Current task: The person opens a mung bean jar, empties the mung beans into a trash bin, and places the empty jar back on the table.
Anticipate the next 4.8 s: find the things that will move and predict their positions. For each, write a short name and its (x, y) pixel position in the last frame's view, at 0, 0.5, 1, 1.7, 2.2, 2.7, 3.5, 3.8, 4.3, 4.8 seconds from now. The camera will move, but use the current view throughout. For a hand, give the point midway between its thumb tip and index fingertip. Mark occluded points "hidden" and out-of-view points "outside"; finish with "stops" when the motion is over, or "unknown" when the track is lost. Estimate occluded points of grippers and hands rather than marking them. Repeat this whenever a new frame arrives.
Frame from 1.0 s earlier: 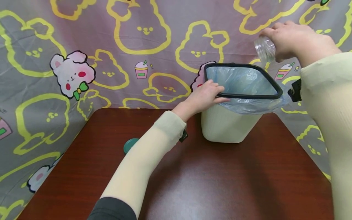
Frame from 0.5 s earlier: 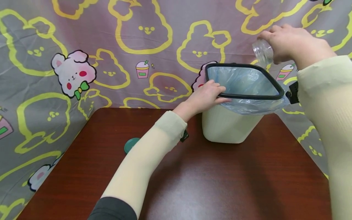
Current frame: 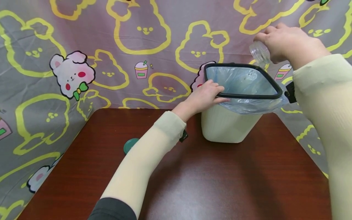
clear ribbed jar: (262, 52) (263, 49) (257, 52) (254, 54) (253, 56) (253, 59) (256, 54) (255, 55) (252, 56) (260, 60)
right hand: (266, 49) (268, 45) (259, 45) unknown

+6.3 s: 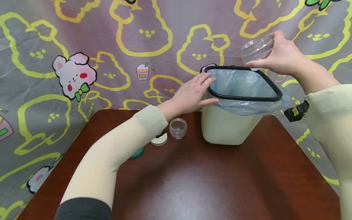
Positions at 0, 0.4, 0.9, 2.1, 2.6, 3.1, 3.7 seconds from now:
clear ribbed jar: (259, 51) (251, 56) (247, 60) (199, 123) (186, 138) (180, 147) hidden
left hand: (217, 90) (208, 95) (190, 110) (152, 123) (147, 129) (141, 133) unknown
right hand: (262, 49) (251, 55) (246, 59) (196, 122) (185, 138) (179, 147) unknown

